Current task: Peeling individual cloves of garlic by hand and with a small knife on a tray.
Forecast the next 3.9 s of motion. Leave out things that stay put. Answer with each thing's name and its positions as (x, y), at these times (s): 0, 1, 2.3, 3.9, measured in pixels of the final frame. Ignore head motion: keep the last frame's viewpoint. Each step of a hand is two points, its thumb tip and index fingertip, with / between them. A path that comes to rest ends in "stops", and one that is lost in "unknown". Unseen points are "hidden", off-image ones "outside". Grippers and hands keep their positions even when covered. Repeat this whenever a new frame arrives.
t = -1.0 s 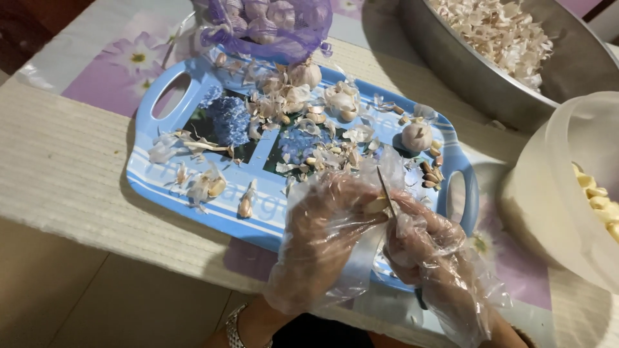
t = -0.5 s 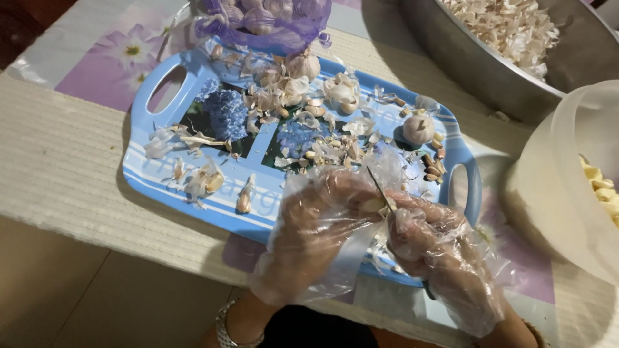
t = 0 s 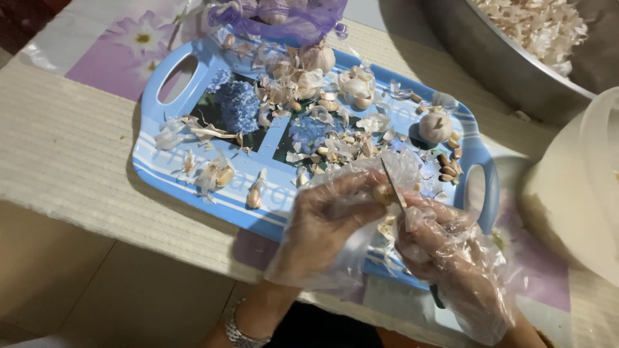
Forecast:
small paring knife: (397, 191) (391, 192) (389, 186) (383, 188)
garlic clove: (383, 194) (374, 189) (371, 183) (374, 194)
left hand: (381, 212)/(387, 184) (368, 204)/(375, 195) (369, 194)/(364, 177) (368, 201)/(371, 188)
right hand: (416, 226)/(452, 188) (407, 212)/(380, 197) (408, 212)/(390, 178) (455, 180)/(394, 190)

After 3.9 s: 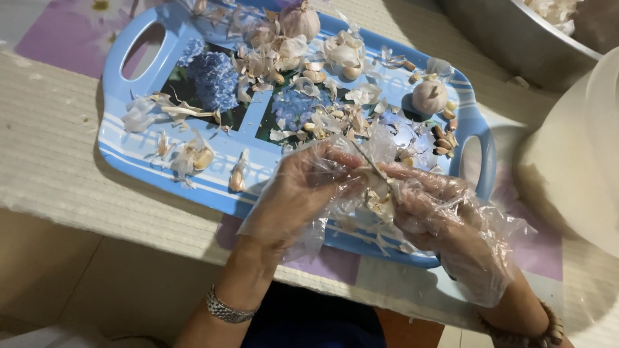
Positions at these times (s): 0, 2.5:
small paring knife: (375, 168) (384, 179)
right hand: (452, 156)/(387, 170) (468, 149)/(394, 177)

